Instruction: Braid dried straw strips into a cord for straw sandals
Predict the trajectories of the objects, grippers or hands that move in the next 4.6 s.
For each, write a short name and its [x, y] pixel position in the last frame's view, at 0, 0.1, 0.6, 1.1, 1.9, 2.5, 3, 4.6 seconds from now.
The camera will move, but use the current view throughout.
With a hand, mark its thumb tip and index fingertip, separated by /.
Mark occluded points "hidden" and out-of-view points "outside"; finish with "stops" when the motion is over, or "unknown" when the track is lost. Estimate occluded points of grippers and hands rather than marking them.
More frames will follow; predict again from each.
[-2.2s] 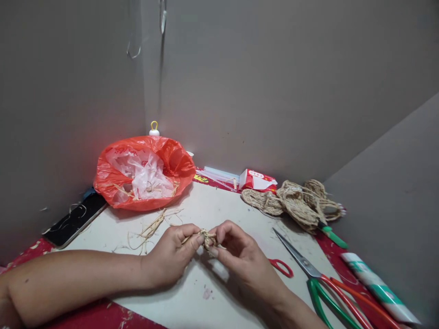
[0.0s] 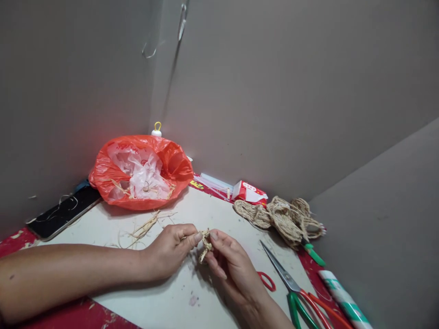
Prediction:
braided straw cord: [205, 243] [206, 243] [198, 244] [199, 248] [200, 240] [210, 209] [209, 212] [201, 212]
left hand: [202, 236]/[189, 251] [202, 236]/[190, 251] [201, 234]/[194, 250] [199, 243]/[196, 256] [203, 238]/[199, 255] [213, 199]/[216, 205] [212, 202]/[215, 207] [205, 209]/[205, 212]
right hand: [209, 232]/[211, 246] [211, 233]/[213, 246] [206, 232]/[207, 245] [210, 231]/[210, 244] [218, 224]/[221, 235] [212, 185]/[213, 183] [210, 190]/[211, 189] [218, 225]/[218, 231]

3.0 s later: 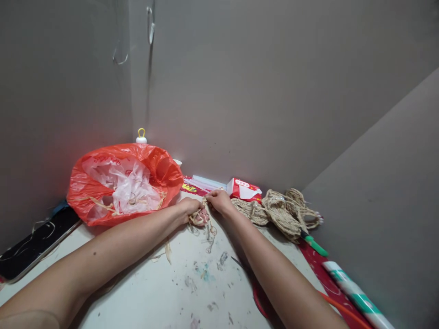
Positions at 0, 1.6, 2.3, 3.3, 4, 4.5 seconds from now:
left hand: [206, 207]/[209, 212] [199, 215]/[199, 219] [200, 227]/[183, 225] [216, 317]/outside [228, 298]/[230, 298] [228, 300]/[233, 309]
right hand: [203, 194]/[205, 192] [214, 232]/[214, 238] [220, 246]/[215, 229] [218, 305]/[206, 267] [227, 289]/[209, 266] [226, 295]/[201, 283]

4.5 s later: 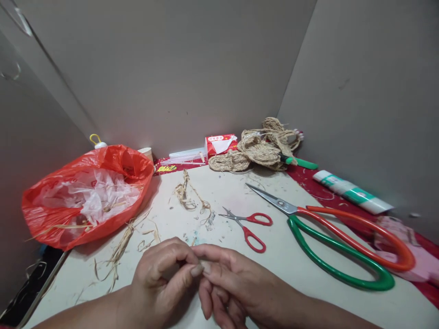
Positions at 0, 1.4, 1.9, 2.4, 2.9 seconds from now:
right hand: [195, 261]/[179, 259] [194, 254]/[186, 245] [196, 256]/[186, 246] unknown

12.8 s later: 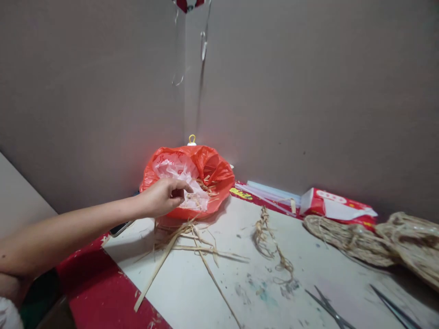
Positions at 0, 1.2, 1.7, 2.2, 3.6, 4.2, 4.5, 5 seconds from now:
dried straw strip: [194, 195] [244, 324] [278, 328] hidden [285, 267] [283, 270] [283, 270] [291, 269]
left hand: [181, 201]/[191, 197] [234, 313]/outside outside outside [262, 226]/[261, 218] [259, 228]/[257, 217] [239, 209]/[241, 206] [266, 218]/[260, 220]

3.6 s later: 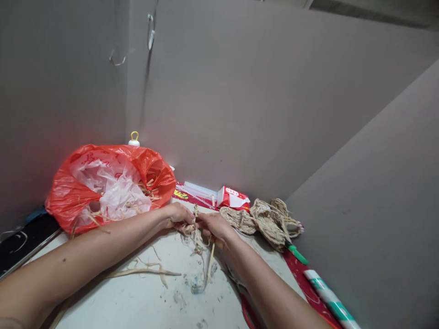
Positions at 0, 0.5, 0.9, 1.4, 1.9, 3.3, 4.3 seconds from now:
dried straw strip: [211, 259] [208, 261] [208, 260] [214, 259] [218, 259] [220, 263] [220, 263]
left hand: [195, 226]/[195, 219] [194, 228]/[192, 219] [179, 214]/[181, 211] [198, 218]/[194, 220] [199, 223]/[199, 219] [196, 220]/[196, 220] [200, 220]/[195, 221]
right hand: [197, 213]/[196, 221] [191, 218]/[190, 219] [192, 217]/[189, 218] [193, 220]/[202, 227] [198, 226]/[200, 227] [197, 226]/[205, 229] [197, 226]/[205, 230]

